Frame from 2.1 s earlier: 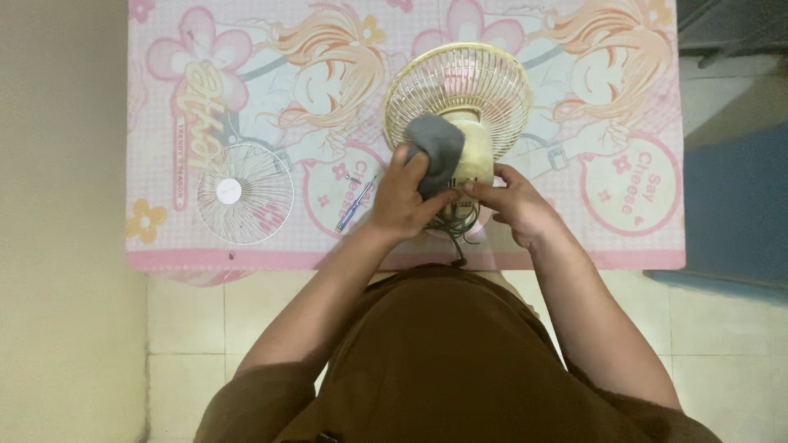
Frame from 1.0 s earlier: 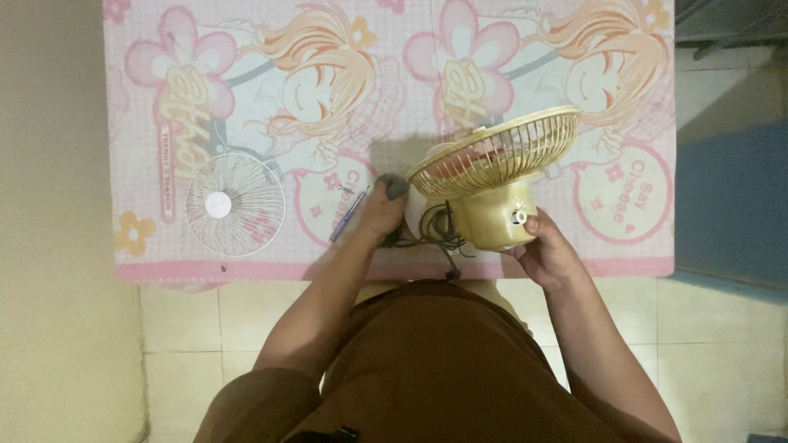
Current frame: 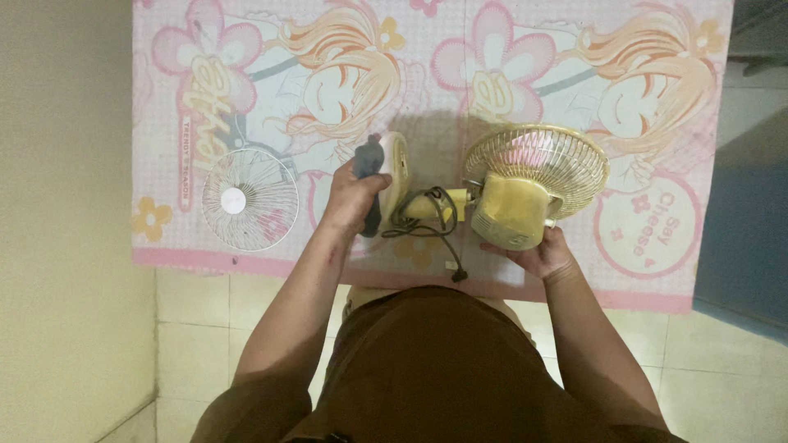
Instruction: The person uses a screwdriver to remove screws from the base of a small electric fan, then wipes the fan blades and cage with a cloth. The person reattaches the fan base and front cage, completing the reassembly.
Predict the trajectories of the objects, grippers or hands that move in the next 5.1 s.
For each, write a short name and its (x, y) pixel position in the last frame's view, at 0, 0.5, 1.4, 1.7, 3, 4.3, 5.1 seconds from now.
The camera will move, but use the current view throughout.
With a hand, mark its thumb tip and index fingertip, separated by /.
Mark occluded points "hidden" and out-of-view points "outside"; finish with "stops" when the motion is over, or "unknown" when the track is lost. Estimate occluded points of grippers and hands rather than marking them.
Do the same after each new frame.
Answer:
small yellow and pink desk fan: (499, 197) (504, 216) (522, 203) (521, 198) (510, 207) (505, 210) (511, 192)
dark gray cloth: (369, 178) (389, 180) (357, 182) (351, 181) (347, 182) (381, 174) (366, 150)
left hand: (389, 177)/(383, 148) (405, 194)/(404, 168) (378, 183)/(371, 165) (374, 185)/(364, 162) (369, 189)/(356, 154) (395, 200)/(397, 159) (395, 215)/(387, 137)
right hand: (550, 232)/(504, 209) (609, 231)/(532, 218) (554, 230)/(550, 195) (560, 233)/(560, 184) (554, 241)/(554, 202) (547, 221)/(533, 187) (568, 204)/(545, 176)

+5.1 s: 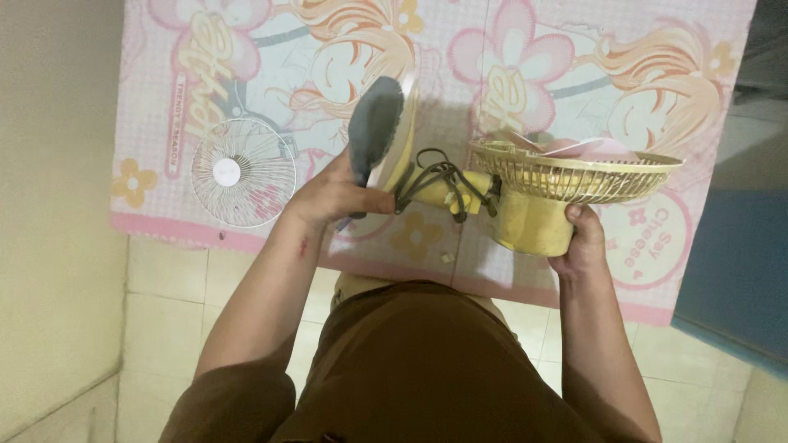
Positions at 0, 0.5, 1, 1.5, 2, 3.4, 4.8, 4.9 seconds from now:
small yellow and pink desk fan: (517, 191) (535, 197) (518, 198) (482, 182) (465, 165) (488, 203) (495, 215) (494, 211)
dark gray cloth: (374, 129) (392, 137) (407, 143) (396, 128) (462, 161) (505, 190) (480, 171) (470, 179)
left hand: (398, 202)/(397, 118) (417, 199)/(407, 149) (428, 211)/(417, 129) (414, 189)/(400, 122) (476, 232)/(447, 136) (505, 220)/(511, 185) (467, 211)/(471, 174) (460, 221)/(460, 193)
right hand: (570, 209)/(548, 178) (586, 211)/(566, 178) (563, 216)/(540, 181) (516, 191)/(493, 183) (469, 217)/(469, 200) (525, 214)/(549, 183) (542, 217)/(554, 192) (543, 217)/(554, 192)

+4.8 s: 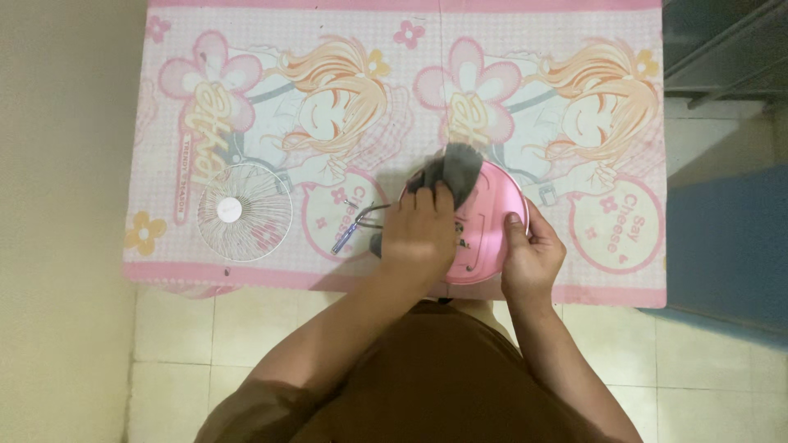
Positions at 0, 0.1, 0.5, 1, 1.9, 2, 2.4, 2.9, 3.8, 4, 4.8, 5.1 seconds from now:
small yellow and pink desk fan: (472, 221) (470, 218) (462, 201) (477, 231) (475, 226) (474, 225) (467, 217) (466, 204) (457, 216) (451, 213) (441, 138) (452, 142)
dark gray cloth: (446, 180) (439, 187) (475, 218) (486, 188) (448, 219) (430, 225) (416, 228) (424, 215) (376, 239) stops
left hand: (443, 216)/(439, 185) (438, 226)/(433, 202) (494, 262)/(507, 225) (489, 211)/(493, 168) (444, 228)/(435, 196) (430, 206)/(416, 179) (413, 201)/(411, 192) (420, 197)/(417, 186) (424, 153)/(433, 161) (421, 166)/(423, 155) (396, 153)/(389, 118) (403, 151)/(396, 117)
right hand: (511, 215)/(516, 194) (512, 216)/(516, 194) (514, 219)/(510, 206) (511, 217)/(527, 194) (518, 220)/(532, 195) (520, 218)/(532, 193) (512, 203)/(521, 180) (510, 190)/(513, 174) (507, 211)/(509, 197) (499, 224)/(498, 217) (467, 258)/(470, 199) (500, 138)/(519, 118)

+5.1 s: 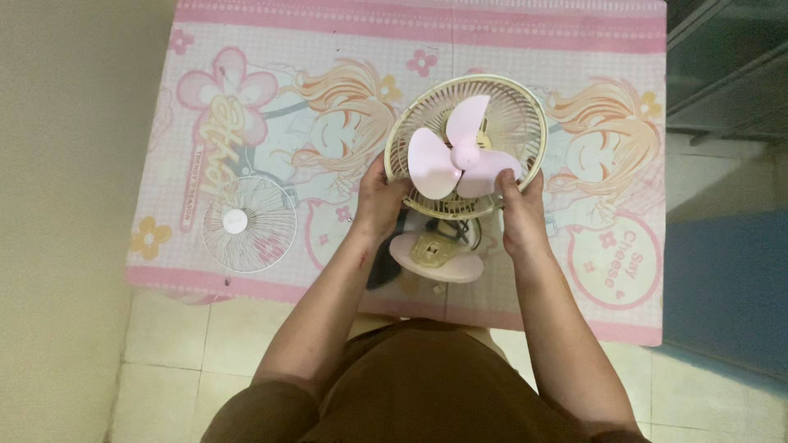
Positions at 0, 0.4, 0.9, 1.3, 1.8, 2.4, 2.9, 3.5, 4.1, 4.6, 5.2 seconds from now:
small yellow and pink desk fan: (461, 172) (458, 183) (455, 200) (460, 199) (453, 196) (451, 210) (470, 190) (450, 216) (450, 221) stops
white wire front fan cage: (248, 223) (248, 223) (248, 223) (248, 223) (248, 223) (248, 223) (248, 223) (248, 223) (263, 233) (314, 165) (444, 193)
left hand: (413, 178)/(408, 145) (407, 186)/(406, 154) (409, 198)/(407, 168) (417, 290)/(428, 236) (415, 261)/(429, 232) (430, 297)/(424, 240) (429, 199)/(424, 171) (389, 221)/(385, 207) (296, 237)/(273, 219) (366, 207)/(338, 179) (471, 235)/(474, 198)
right hand: (506, 172)/(524, 154) (490, 191)/(514, 164) (523, 172)/(523, 169) (533, 177)/(531, 175) (525, 169)/(528, 173) (521, 199)/(525, 202) (545, 174)/(544, 180) (505, 185)/(499, 195) (502, 184)/(502, 195) (495, 184)/(509, 192) (527, 192)/(494, 196)

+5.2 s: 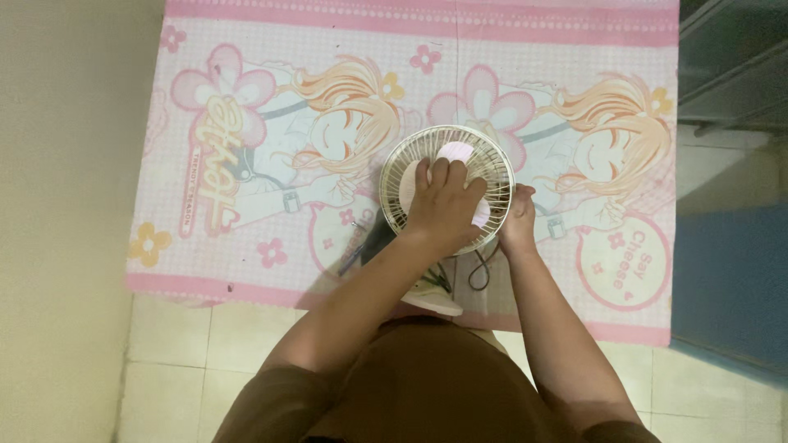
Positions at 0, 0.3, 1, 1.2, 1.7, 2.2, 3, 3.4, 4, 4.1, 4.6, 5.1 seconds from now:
white wire front fan cage: (448, 188) (452, 191) (448, 192) (448, 192) (452, 193) (450, 192) (446, 191) (449, 194) (450, 206) stops
left hand: (474, 229)/(477, 192) (462, 203)/(484, 175) (420, 186)/(392, 146) (422, 186)/(392, 146) (397, 169)/(383, 148) (402, 170)/(394, 152) (420, 178)/(390, 147) (421, 189)/(393, 155) (401, 176)/(413, 174) (401, 176)/(411, 172) (383, 185)/(389, 176) (385, 240)/(382, 224)
right hand: (529, 185)/(495, 188) (523, 186)/(502, 188) (522, 193)/(496, 188) (522, 193)/(491, 190) (514, 193)/(490, 190) (526, 193)/(489, 188) (498, 196)/(487, 184) (497, 201)/(487, 186) (500, 213)/(491, 199) (504, 210)/(494, 198) (494, 218)/(490, 205) (500, 215)/(492, 207)

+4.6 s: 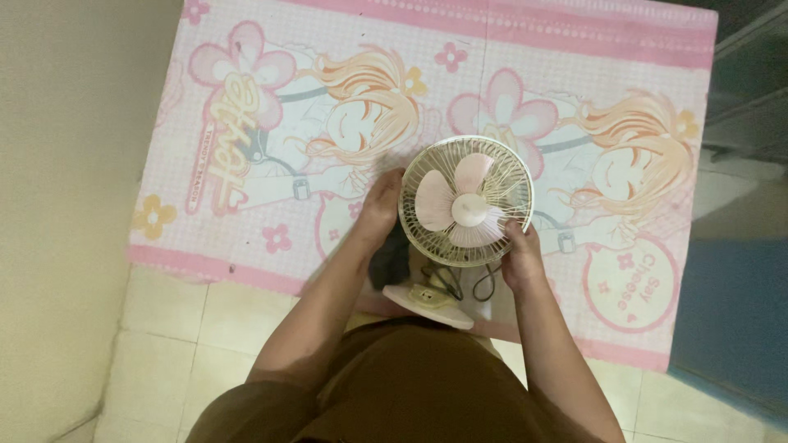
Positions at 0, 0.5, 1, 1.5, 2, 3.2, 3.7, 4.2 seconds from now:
dark gray cloth: (390, 260) (403, 238) (473, 153) (497, 228) (514, 149) (442, 187) (470, 214) (506, 248)
left hand: (400, 178)/(405, 169) (395, 234)/(394, 217) (473, 186)/(479, 146) (481, 277)/(485, 256) (517, 192)/(526, 160) (436, 240)/(440, 208) (474, 268)/(471, 229) (464, 294)/(468, 283)

